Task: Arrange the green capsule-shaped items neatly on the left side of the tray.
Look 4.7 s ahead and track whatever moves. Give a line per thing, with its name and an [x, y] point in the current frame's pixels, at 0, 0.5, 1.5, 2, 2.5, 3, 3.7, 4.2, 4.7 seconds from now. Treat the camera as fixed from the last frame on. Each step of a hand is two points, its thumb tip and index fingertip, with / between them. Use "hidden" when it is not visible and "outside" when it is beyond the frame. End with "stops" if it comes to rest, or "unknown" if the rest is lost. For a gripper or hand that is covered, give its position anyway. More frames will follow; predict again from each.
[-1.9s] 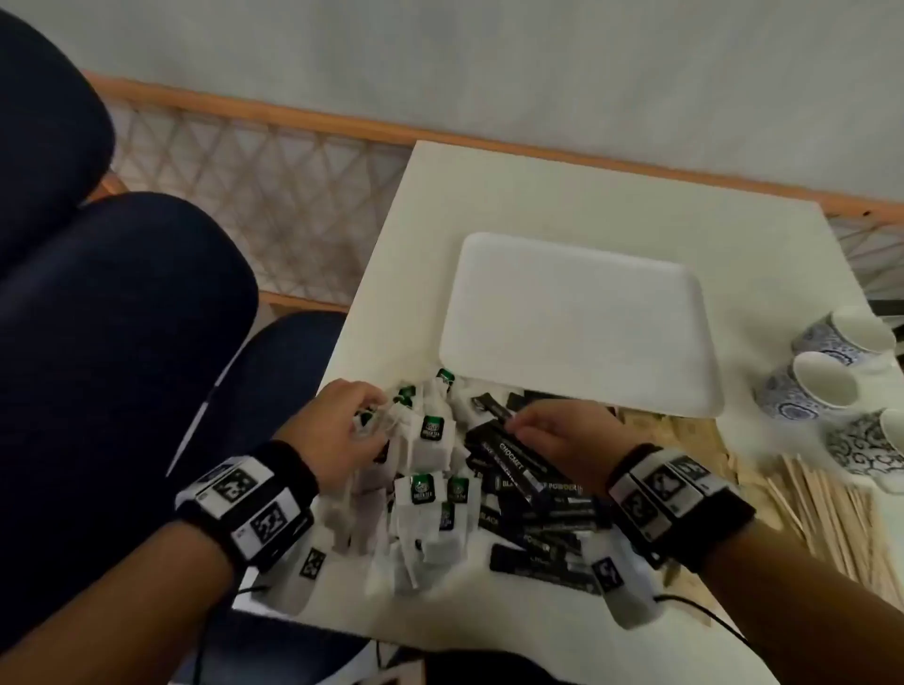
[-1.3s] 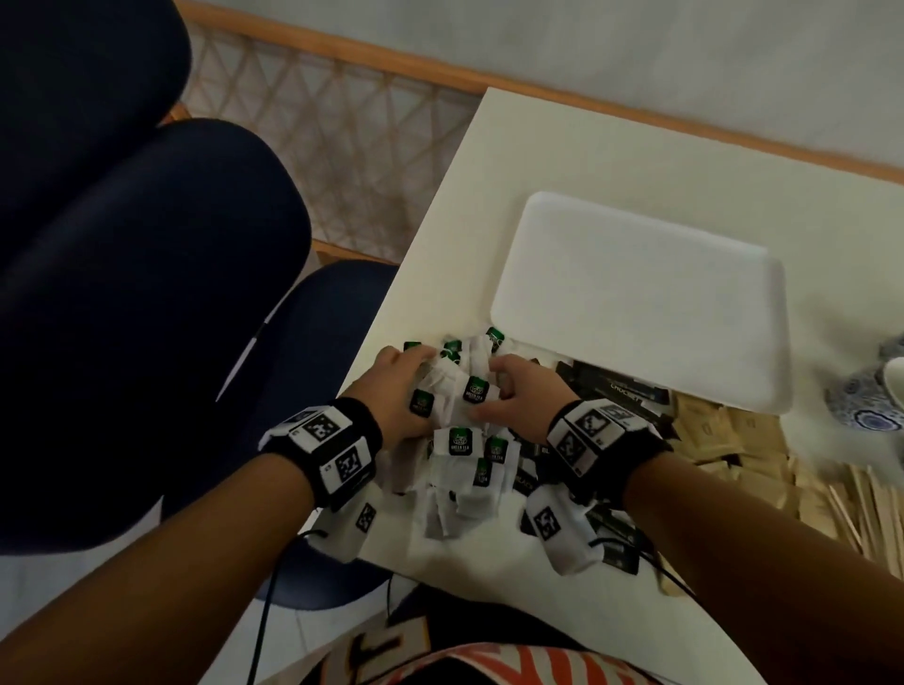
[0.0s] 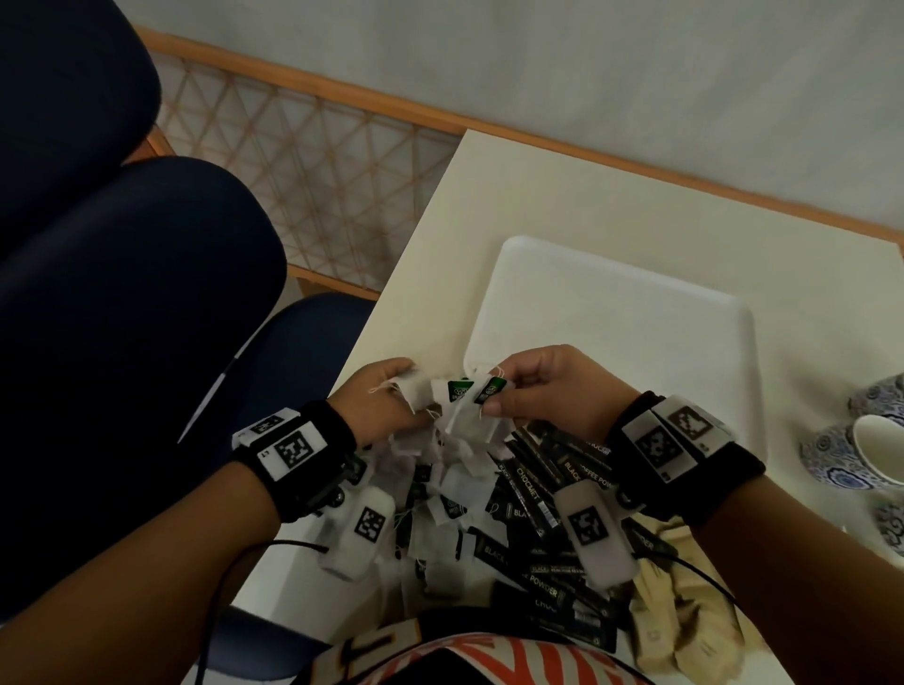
bunch of green-tagged tea bags: [441, 403] [464, 385] [447, 337] [444, 330] [436, 326] [451, 292] [471, 255] [494, 257] [502, 257]
green-tagged tea bag: hidden hidden [474, 415] [471, 413] [462, 394] [534, 303] [527, 234] [534, 218] [534, 218]
left hand: [435, 417]/[431, 374] [462, 384]/[482, 382] [472, 350]/[470, 339] [462, 338]/[468, 329] [454, 331]/[458, 325] [466, 294]/[471, 290] [483, 252]/[488, 253] [507, 263]/[508, 266] [514, 262]/[514, 262]
right hand: [482, 410]/[482, 402] [483, 382]/[483, 377] [484, 417]/[479, 410] [473, 432]/[457, 407] [464, 430]/[451, 400] [548, 296]/[537, 296] [540, 224]/[531, 225] [523, 257]/[520, 232] [531, 268]/[528, 257]

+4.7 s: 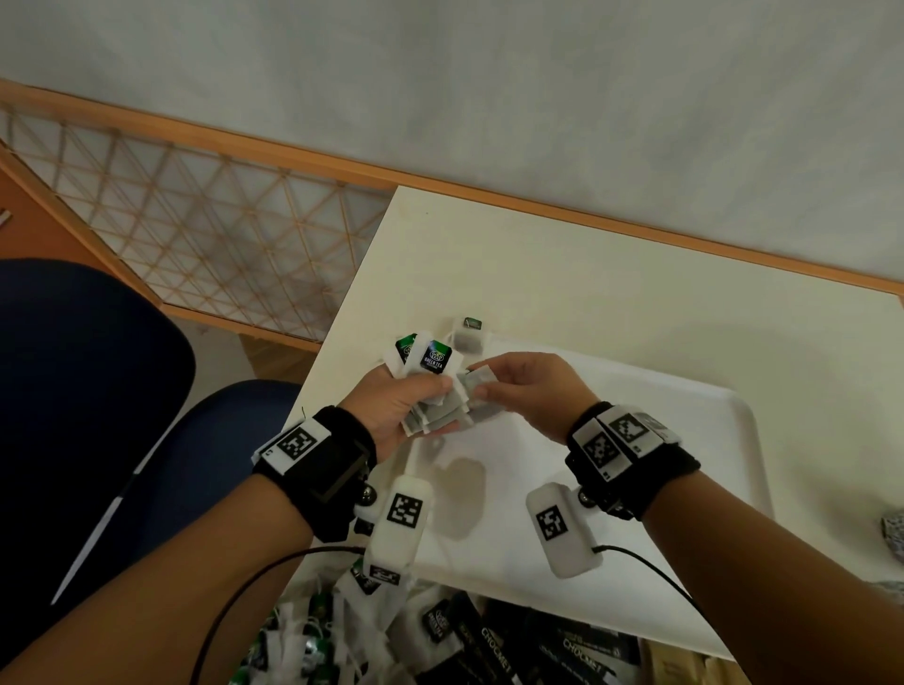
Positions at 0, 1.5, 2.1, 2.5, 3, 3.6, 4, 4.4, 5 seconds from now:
bunch of green-tagged tea bags: [432, 381] [429, 383] [419, 382] [425, 372] [441, 378] [429, 388] [397, 387] [411, 386] [424, 377]
green-tagged tea bag: [479, 391] [452, 420] [503, 379] [504, 336] stops
green-tagged tea bag: hidden hidden hidden hidden hidden [459, 360] [454, 354] [462, 337] [460, 329]
left hand: [449, 385]/[452, 377] [453, 386]/[458, 383] [432, 390]/[449, 381] [437, 386]/[450, 364] [459, 370]/[468, 368] [458, 390]/[460, 369] [416, 381]/[418, 370] [429, 383]/[432, 372] [446, 371]/[447, 359]
right hand: [473, 390]/[468, 377] [470, 415]/[463, 366] [510, 360]/[511, 366] [520, 323]/[517, 322] [505, 315]/[500, 314] [482, 361]/[477, 351] [478, 341]/[469, 342] [480, 321]/[468, 321] [436, 427]/[447, 359]

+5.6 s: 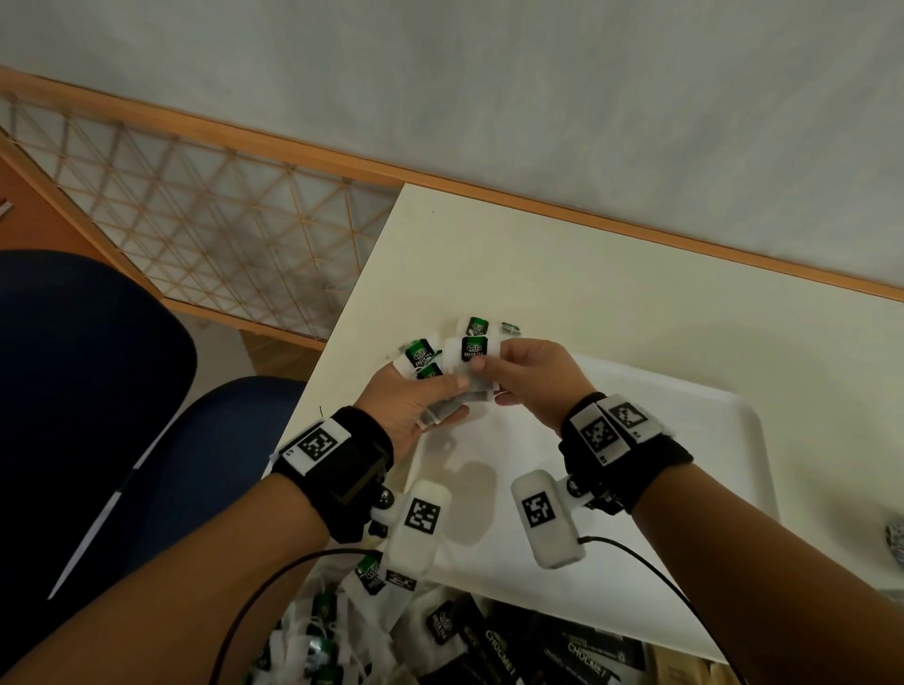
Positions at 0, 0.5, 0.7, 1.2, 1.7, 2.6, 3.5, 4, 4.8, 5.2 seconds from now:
bunch of green-tagged tea bags: [431, 379] [414, 375] [396, 369] [411, 369] [419, 368] [425, 369] [425, 368] [432, 370] [399, 369] [437, 380]
green-tagged tea bag: [475, 360] [495, 359] [505, 359] [512, 349] [511, 327] [511, 327] [511, 327] hidden hidden hidden
green-tagged tea bag: hidden [457, 374] [442, 362] [459, 369] [465, 374] hidden [472, 344] [472, 344] hidden hidden
green-tagged tea bag: hidden hidden hidden hidden hidden [451, 356] [508, 364] [511, 350] hidden hidden
green-tagged tea bag: hidden hidden hidden hidden hidden hidden [438, 374] [464, 383] [468, 362] hidden
green-tagged tea bag: hidden hidden hidden hidden hidden hidden hidden hidden [407, 356] [448, 376]
left hand: [467, 381]/[465, 365] [445, 378]/[442, 365] [426, 367]/[423, 350] [441, 376]/[439, 355] [449, 377]/[449, 358] [443, 364]/[448, 352] [431, 371]/[435, 354] [453, 377]/[451, 362] [423, 362]/[421, 356] [466, 387]/[461, 380]
right hand: [470, 361]/[478, 372] [505, 346]/[503, 339] [516, 346]/[511, 343] [523, 334]/[522, 335] [466, 361]/[464, 356] [455, 335]/[454, 337] [515, 354]/[513, 347] [511, 325]/[516, 318] [477, 343]/[471, 340] [460, 330]/[456, 329]

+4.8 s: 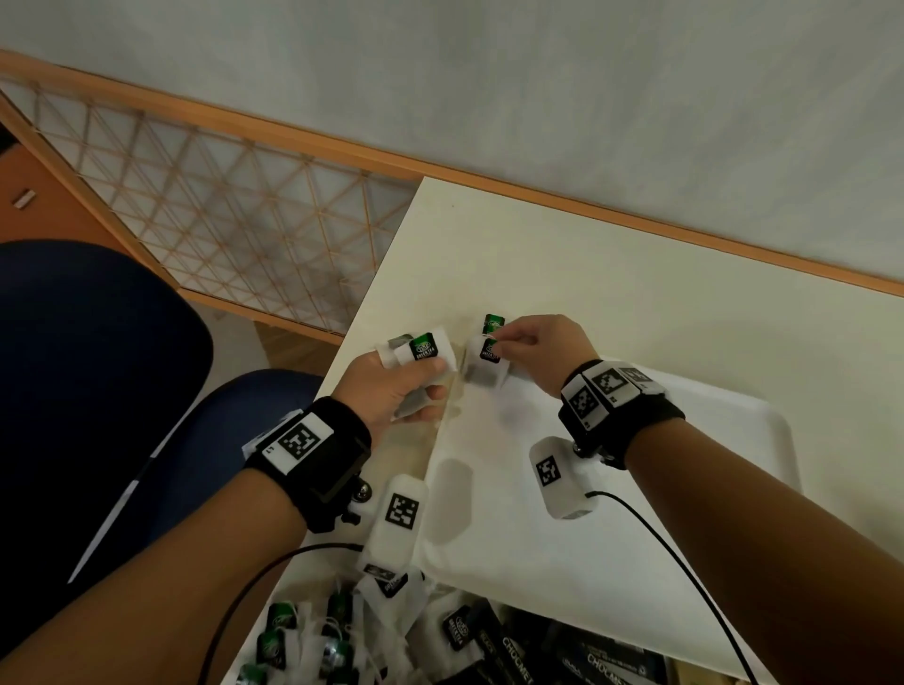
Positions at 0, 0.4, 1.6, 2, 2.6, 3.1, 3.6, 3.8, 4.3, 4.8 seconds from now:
bunch of green-tagged tea bags: [418, 367] [456, 380] [454, 394] hidden hidden hidden hidden hidden hidden hidden
green-tagged tea bag: [427, 354] [468, 376] [484, 373] [476, 390] [479, 375] [482, 362] stops
green-tagged tea bag: hidden hidden hidden [402, 370] [447, 398] [523, 384] [527, 373] [523, 369] [523, 377] [523, 377]
left hand: [442, 361]/[440, 355] [486, 388]/[481, 380] [475, 362]/[476, 366] [406, 387]/[424, 349] [470, 390]/[445, 341] [473, 384]/[463, 355] [485, 386]/[451, 330] [481, 381]/[456, 330] [405, 460]/[407, 445] outside
right hand: [497, 342]/[490, 339] [481, 329]/[476, 328] [492, 347]/[492, 341] [482, 373]/[478, 370] [455, 371]/[453, 356] [528, 363]/[526, 362] [525, 391]/[561, 350] [518, 387]/[548, 353] [478, 496]/[476, 483] outside

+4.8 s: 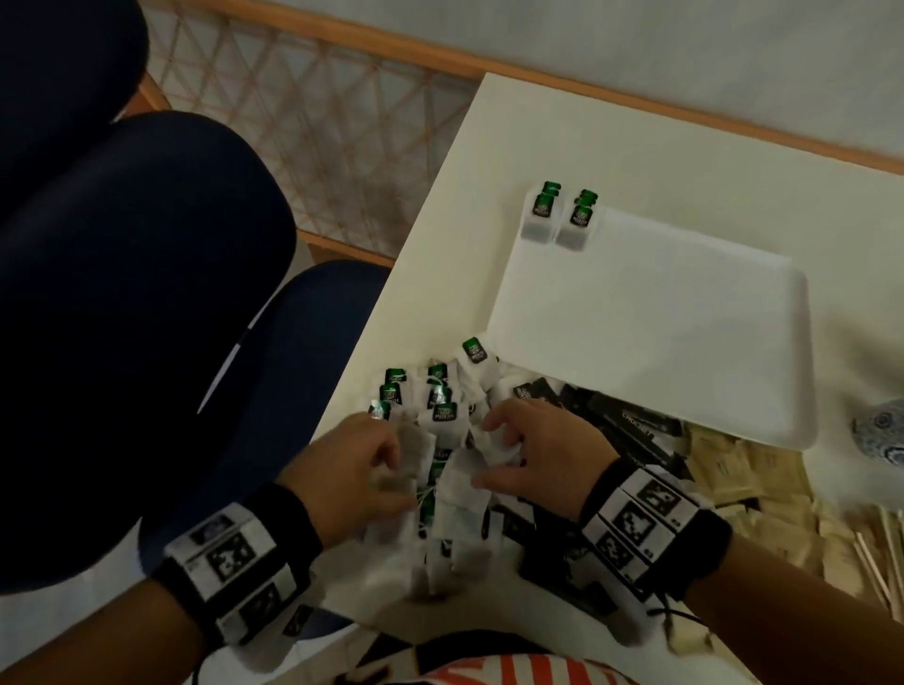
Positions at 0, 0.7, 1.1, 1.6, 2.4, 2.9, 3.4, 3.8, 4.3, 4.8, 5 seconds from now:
bunch of green-tagged tea bags: [441, 466] [449, 479] [441, 449] [472, 430] [490, 378] [504, 328] [470, 262] [514, 281] [506, 266] [475, 240] [482, 237]
green-tagged tea bag: hidden hidden hidden hidden hidden hidden [550, 328] [559, 267] [555, 263] [532, 233] [535, 224]
left hand: [418, 498]/[395, 469] [454, 515]/[441, 482] [454, 485]/[449, 415] [465, 444]/[456, 437] [502, 325]/[516, 343] [514, 332]/[522, 305] [492, 262]/[488, 247] [545, 270]/[548, 267] [535, 269]/[540, 264] [483, 232]/[488, 223] [492, 227]/[498, 218]
right hand: [466, 478]/[478, 426] [471, 464]/[467, 437] [503, 418]/[502, 410] [531, 411]/[530, 398] [504, 366]/[505, 348] [496, 394]/[537, 304] [536, 344]/[539, 345] [551, 269]/[551, 259] [561, 255]/[558, 244] [542, 218]/[535, 214] [547, 206]/[538, 204]

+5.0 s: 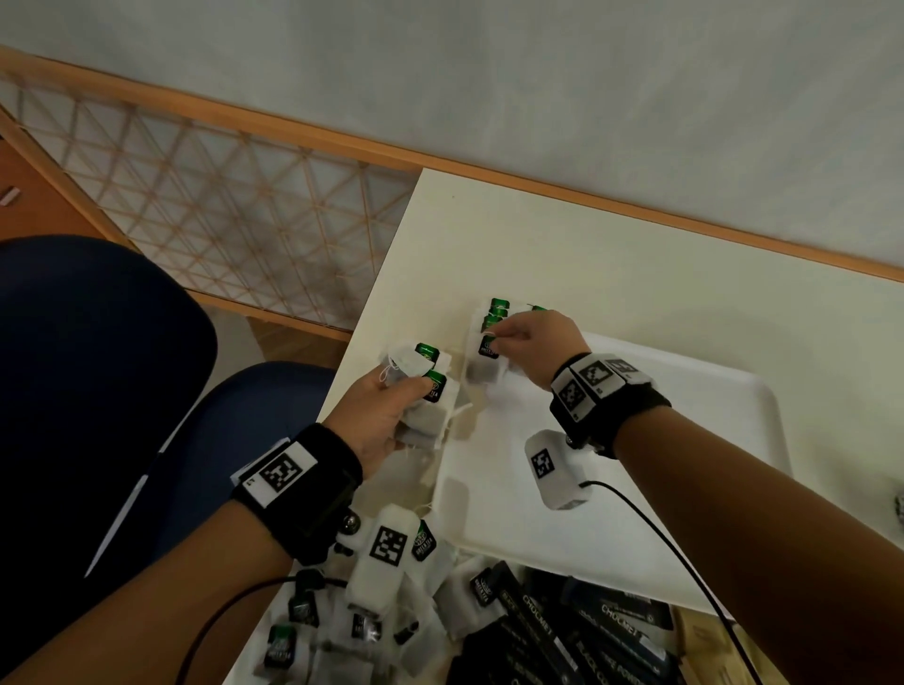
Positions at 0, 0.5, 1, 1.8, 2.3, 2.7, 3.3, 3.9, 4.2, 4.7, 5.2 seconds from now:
bunch of green-tagged tea bags: [421, 390] [453, 410] [475, 436] [475, 426] [468, 426] [396, 416] [423, 413] [451, 393] [462, 391] [469, 392] [404, 383]
green-tagged tea bag: hidden hidden hidden hidden hidden [480, 418] [482, 415] [531, 367] [532, 361] [533, 348] [534, 335]
green-tagged tea bag: hidden hidden hidden hidden [479, 434] [408, 417] [435, 416] [465, 401] [475, 403] [496, 405] [493, 394]
left hand: [433, 377]/[439, 367] [473, 391]/[475, 390] [496, 441]/[487, 436] [492, 425]/[488, 409] [481, 426]/[480, 407] [408, 407]/[406, 402] [434, 405]/[435, 396] [456, 400]/[457, 377] [467, 399]/[468, 380] [484, 394]/[478, 382] [415, 377]/[420, 365]
right hand: [496, 338]/[487, 332] [457, 354]/[460, 339] [462, 419]/[465, 380] [486, 391]/[494, 376] [504, 401]/[495, 391] [500, 404]/[497, 388] [487, 399]/[488, 387] [546, 347]/[524, 344] [544, 338]/[527, 331] [505, 393]/[496, 362] [504, 372]/[490, 366]

